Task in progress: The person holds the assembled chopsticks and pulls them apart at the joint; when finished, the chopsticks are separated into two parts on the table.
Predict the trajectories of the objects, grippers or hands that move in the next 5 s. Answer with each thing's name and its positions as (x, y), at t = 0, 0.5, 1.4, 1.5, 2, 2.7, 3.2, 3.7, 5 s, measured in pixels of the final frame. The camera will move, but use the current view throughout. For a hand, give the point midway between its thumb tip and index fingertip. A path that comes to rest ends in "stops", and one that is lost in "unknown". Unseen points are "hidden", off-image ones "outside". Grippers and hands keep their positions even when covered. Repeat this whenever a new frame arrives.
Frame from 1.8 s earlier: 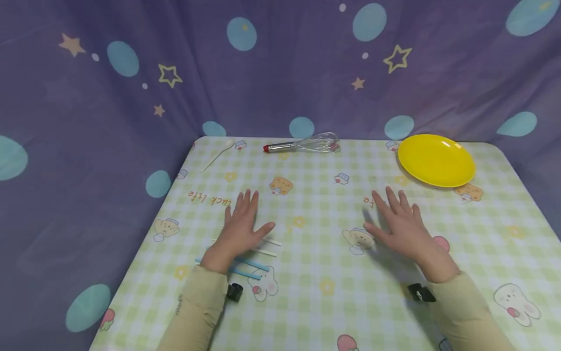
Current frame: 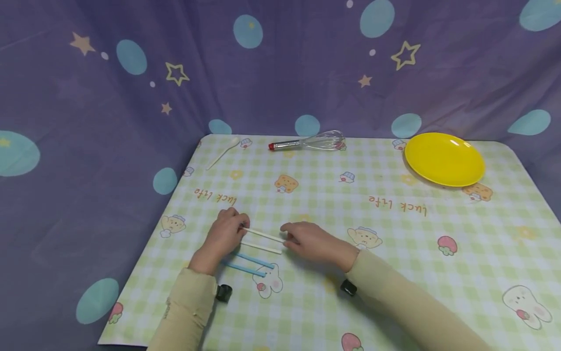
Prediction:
white chopstick handle half: (269, 236) (269, 237) (282, 231) (288, 230) (317, 230) (341, 234) (343, 235) (343, 237) (359, 233)
white chopstick tip half: (244, 228) (244, 229) (258, 227) (264, 227) (291, 229) (315, 232) (317, 232) (316, 234) (310, 229)
left hand: (241, 230) (241, 229) (255, 229) (261, 228) (287, 230) (321, 234) (324, 235) (323, 236) (312, 231)
right hand: (276, 237) (273, 243) (290, 232) (295, 230) (319, 232) (325, 236) (326, 235) (326, 236) (339, 233)

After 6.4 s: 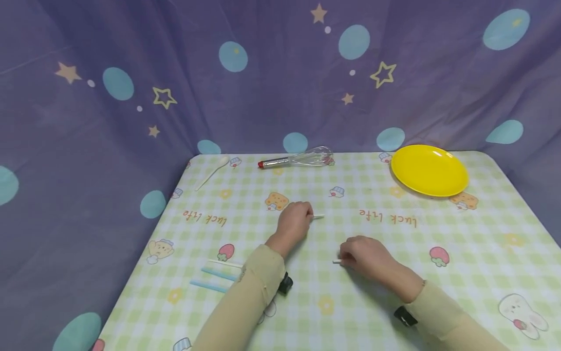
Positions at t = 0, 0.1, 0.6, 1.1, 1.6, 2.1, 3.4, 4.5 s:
left hand: (306, 216) (306, 217) (304, 217) (296, 221) (281, 236) (269, 246) (227, 256) (221, 262)
right hand: (336, 262) (336, 262) (334, 264) (332, 260) (326, 257) (317, 257) (280, 271) (262, 275)

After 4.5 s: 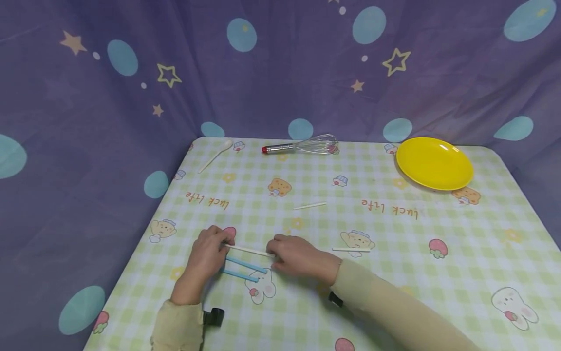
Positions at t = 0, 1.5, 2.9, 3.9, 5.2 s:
white chopstick handle half: (258, 253) (273, 249) (323, 238) (337, 239) (343, 240)
white chopstick tip half: (230, 246) (244, 244) (294, 236) (310, 237) (315, 237)
left hand: (223, 246) (236, 243) (288, 238) (315, 239) (323, 240)
right hand: (264, 260) (280, 250) (322, 240) stops

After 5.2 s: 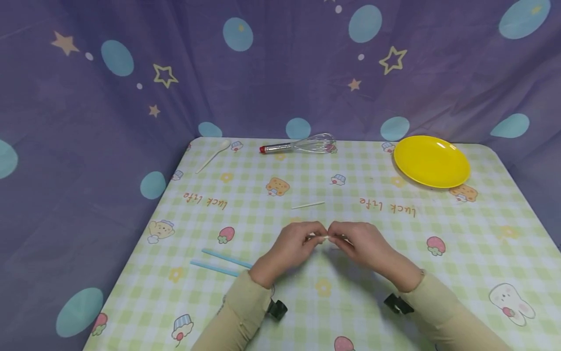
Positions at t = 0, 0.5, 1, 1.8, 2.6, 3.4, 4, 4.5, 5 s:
white chopstick tip half: (313, 237) (313, 237) (312, 237) (303, 222) (301, 210) (308, 207) stops
left hand: (321, 239) (319, 239) (317, 237) (303, 221) (297, 207) (303, 206) stops
right hand: (323, 240) (323, 240) (324, 238) (335, 233) (337, 241) stops

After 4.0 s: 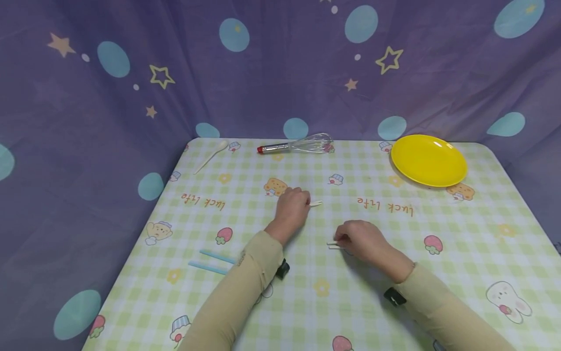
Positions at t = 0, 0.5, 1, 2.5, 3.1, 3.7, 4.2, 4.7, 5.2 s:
left hand: (303, 205) (302, 204) (301, 204) (274, 232) (244, 244) (211, 255) stops
right hand: (331, 243) (332, 242) (334, 243) (313, 247) (299, 254) (281, 263) (263, 267) (256, 270) (259, 272)

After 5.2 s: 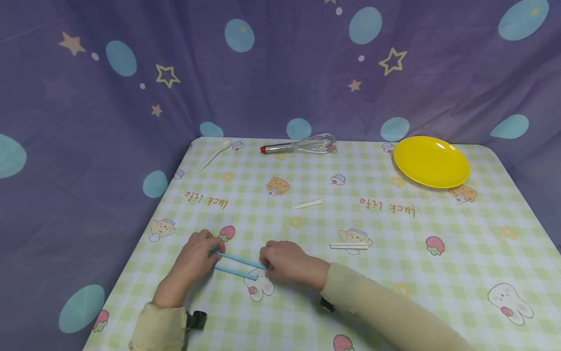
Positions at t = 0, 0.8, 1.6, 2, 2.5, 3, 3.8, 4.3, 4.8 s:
blue chopstick handle half: (250, 263) (258, 257) (293, 245) (307, 243) (319, 236) (327, 237) (333, 238) (334, 236) (344, 234)
blue chopstick tip half: (219, 253) (229, 251) (263, 245) (277, 243) (290, 236) (300, 237) (306, 237) (308, 236) (294, 223)
left hand: (215, 254) (224, 252) (256, 247) (271, 245) (288, 238) (303, 239) (313, 239) (311, 236) (295, 223)
right hand: (261, 270) (268, 260) (300, 247) (312, 243) (313, 239) (313, 240) (314, 240) (317, 237) (327, 229)

